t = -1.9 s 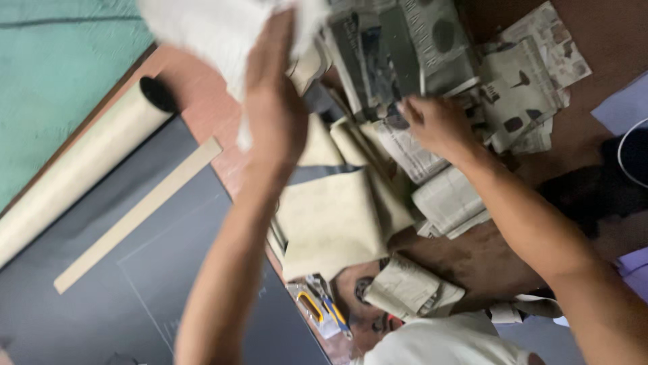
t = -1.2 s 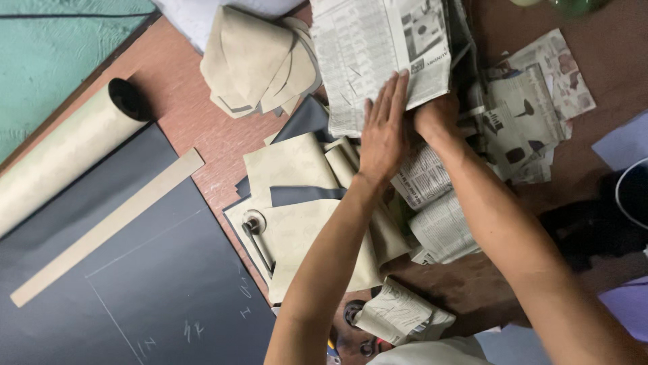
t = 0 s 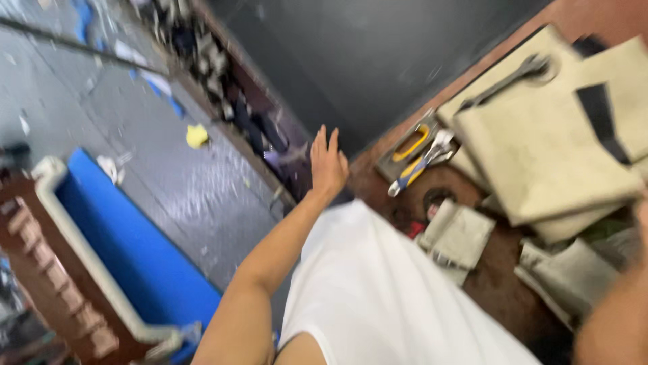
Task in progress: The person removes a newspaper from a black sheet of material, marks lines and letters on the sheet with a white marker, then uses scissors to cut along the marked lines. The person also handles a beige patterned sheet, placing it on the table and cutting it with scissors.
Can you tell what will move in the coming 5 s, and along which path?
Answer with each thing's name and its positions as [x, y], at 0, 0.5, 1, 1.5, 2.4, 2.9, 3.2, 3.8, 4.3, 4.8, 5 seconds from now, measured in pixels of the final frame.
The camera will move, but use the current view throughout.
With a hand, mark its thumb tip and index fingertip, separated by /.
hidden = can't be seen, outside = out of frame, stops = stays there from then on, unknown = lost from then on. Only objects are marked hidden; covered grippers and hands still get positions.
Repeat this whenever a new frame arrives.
white marker: hidden [554, 90] [505, 31] hidden hidden hidden hidden hidden hidden hidden hidden
red and black scissors: [415, 231] [415, 231] [415, 231] [415, 231] [415, 231] [410, 245] [450, 265] [475, 351] [435, 267] [386, 228] [379, 217]
large black sheet: [364, 56] [363, 80] [333, 54] [322, 60] [308, 82] [303, 91] [311, 71] [311, 71] [311, 71] [335, 115] [340, 117]
small folded newspaper: [456, 238] [456, 238] [456, 238] [456, 238] [456, 238] [456, 238] [456, 238] [456, 238] [466, 237] stops
dark metal ring weight: [437, 201] [437, 201] [437, 201] [437, 201] [437, 201] [437, 201] [437, 201] [446, 210] [446, 219] [447, 229] [447, 229]
left hand: [341, 153]/[335, 129] [321, 154]/[313, 138] [291, 114]/[290, 113] [271, 95]/[269, 94] [341, 178]/[345, 180] [341, 181]/[344, 186] [377, 232]/[380, 224] [432, 217]/[465, 188] [445, 247]/[479, 243] [341, 177]/[339, 177] [345, 181]/[347, 183]
right hand: [623, 171]/[619, 159] [533, 115]/[532, 99] [472, 48]/[501, 20] [463, 184]/[464, 183] [415, 230]/[426, 219] [409, 243]/[421, 239] [447, 279]/[454, 270] outside [412, 303]/[423, 261] [382, 254]/[392, 246] [377, 246]/[383, 235]

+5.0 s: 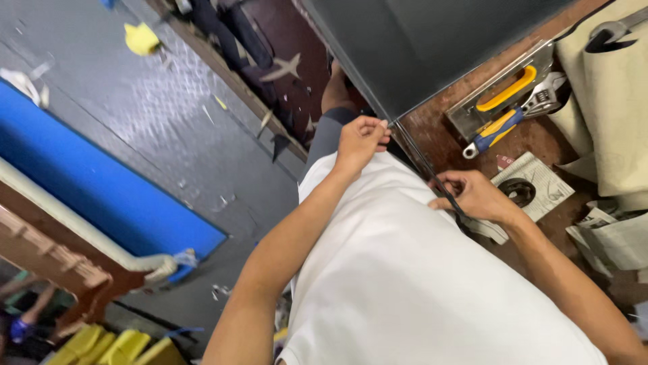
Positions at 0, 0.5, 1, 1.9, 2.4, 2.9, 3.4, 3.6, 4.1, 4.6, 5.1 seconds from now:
red and black scissors: [430, 172] [416, 165] [416, 162] [393, 128] [382, 108] [370, 90] [352, 70] [349, 61] [332, 40] [313, 13] outside
large black sheet: [425, 46] [425, 56] [425, 53] [437, 33] [450, 25] [449, 21] [455, 5] outside outside outside outside
left hand: [385, 123]/[384, 126] [388, 125]/[390, 127] [389, 126]/[391, 128] [390, 128]/[391, 131] [391, 130]/[391, 131] [392, 134]/[395, 130] [395, 133]/[392, 135] [396, 136]/[391, 136] [398, 139]/[394, 138] [396, 141]/[395, 138] [399, 147]/[397, 144]
right hand: [430, 207]/[431, 191] [415, 203]/[420, 186] [410, 199]/[419, 185] [393, 171]/[402, 154] [382, 149]/[390, 137] [369, 128]/[378, 118] [350, 106]/[361, 96] [345, 100]/[354, 89] [327, 77]/[339, 68] [309, 51]/[321, 45] [289, 28]/[302, 21]

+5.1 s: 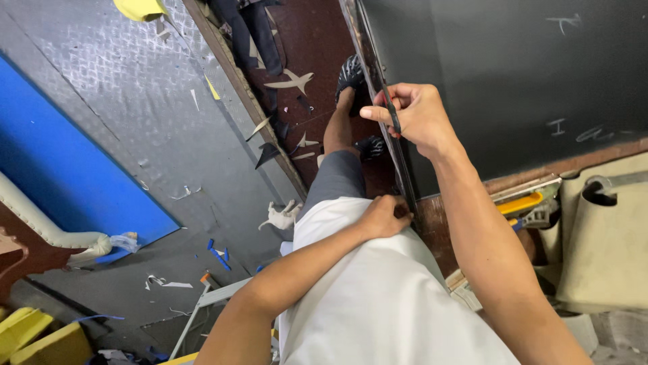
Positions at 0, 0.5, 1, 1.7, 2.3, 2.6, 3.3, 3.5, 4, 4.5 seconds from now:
red and black scissors: [383, 83] [372, 56] [361, 24] [354, 3] [356, 3] outside [313, 48] [264, 21] outside outside
large black sheet: [506, 86] [507, 71] [508, 43] [508, 28] hidden hidden hidden hidden hidden hidden
left hand: [410, 218]/[407, 213] [411, 220]/[407, 215] [409, 222]/[406, 217] [406, 222]/[405, 217] [308, 8]/outside outside outside outside outside unknown
right hand: [363, 111]/[374, 106] [352, 83]/[364, 80] [342, 53]/[354, 51] [333, 32]/[349, 32] [341, 33]/[354, 39] [339, 43]/[350, 41] [281, 72]/[300, 77] [229, 42]/[243, 39] outside outside

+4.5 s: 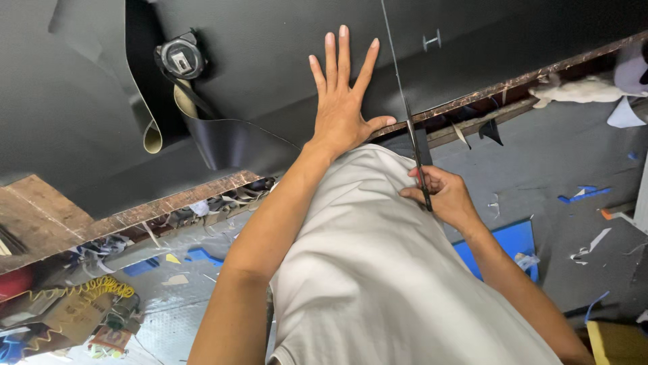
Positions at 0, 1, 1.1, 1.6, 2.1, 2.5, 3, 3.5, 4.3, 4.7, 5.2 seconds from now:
red and black scissors: [417, 157] [415, 149] [415, 144] [409, 125] [404, 101] [398, 74] [392, 44] outside outside outside outside
right hand: [403, 192]/[409, 178] [400, 188]/[408, 174] [399, 182]/[408, 168] [394, 165]/[403, 151] [388, 145]/[397, 133] [380, 121]/[392, 112] [373, 89]/[385, 79] [362, 42]/[374, 37] outside outside outside

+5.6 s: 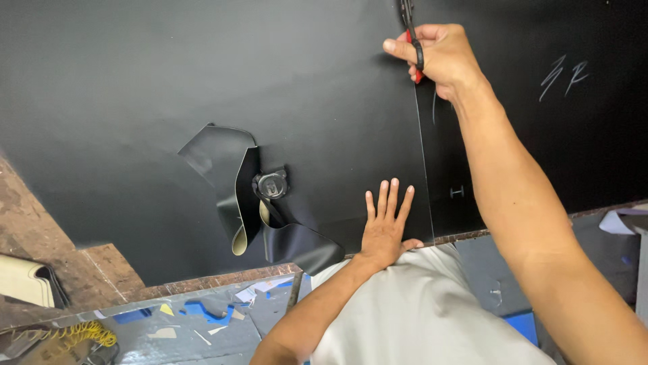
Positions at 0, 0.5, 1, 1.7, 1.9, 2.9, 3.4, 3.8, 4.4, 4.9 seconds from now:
red and black scissors: [410, 28] [413, 23] outside outside outside outside outside outside outside outside
left hand: [423, 246]/[409, 188] [423, 247]/[407, 187] [485, 165]/[473, 145] outside outside outside outside outside outside outside
right hand: [387, 43]/[398, 46] [391, 44]/[402, 48] outside outside outside outside outside outside outside outside

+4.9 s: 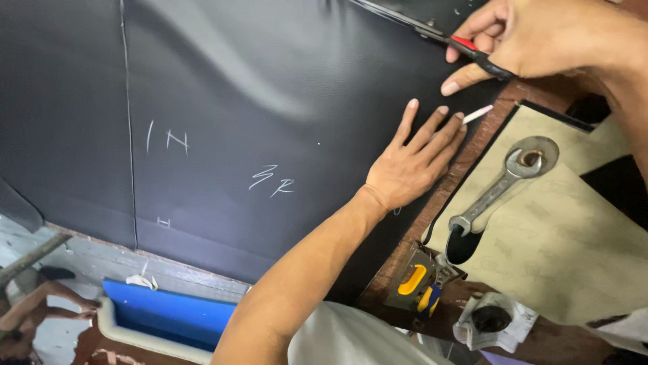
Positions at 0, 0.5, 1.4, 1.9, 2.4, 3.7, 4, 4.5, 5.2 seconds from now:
white marker: [477, 114] [477, 114] [477, 114] [477, 114] [477, 114] [526, 103] [506, 151] [475, 163] [377, 269]
red and black scissors: [437, 35] [409, 20] outside outside outside [586, 233] [581, 245] [581, 245] hidden
black rectangular panel with white letters: hidden hidden hidden hidden hidden [278, 152] [283, 151] [294, 121] [304, 143]
left hand: [448, 162]/[462, 126] [446, 160]/[464, 127] [450, 156]/[469, 122] [454, 154]/[471, 123] [457, 149]/[469, 122] [505, 126]/[521, 103] [376, 205]/[388, 186] [175, 221]/[145, 210] [165, 198]/[147, 184]
right hand: [449, 92]/[459, 66] [418, 74]/[431, 44] [331, 31]/[347, 5] [289, 9]/outside outside [542, 255]/[579, 241] [467, 299]/[492, 292] [461, 144]/[472, 143] [376, 256]/[374, 247]

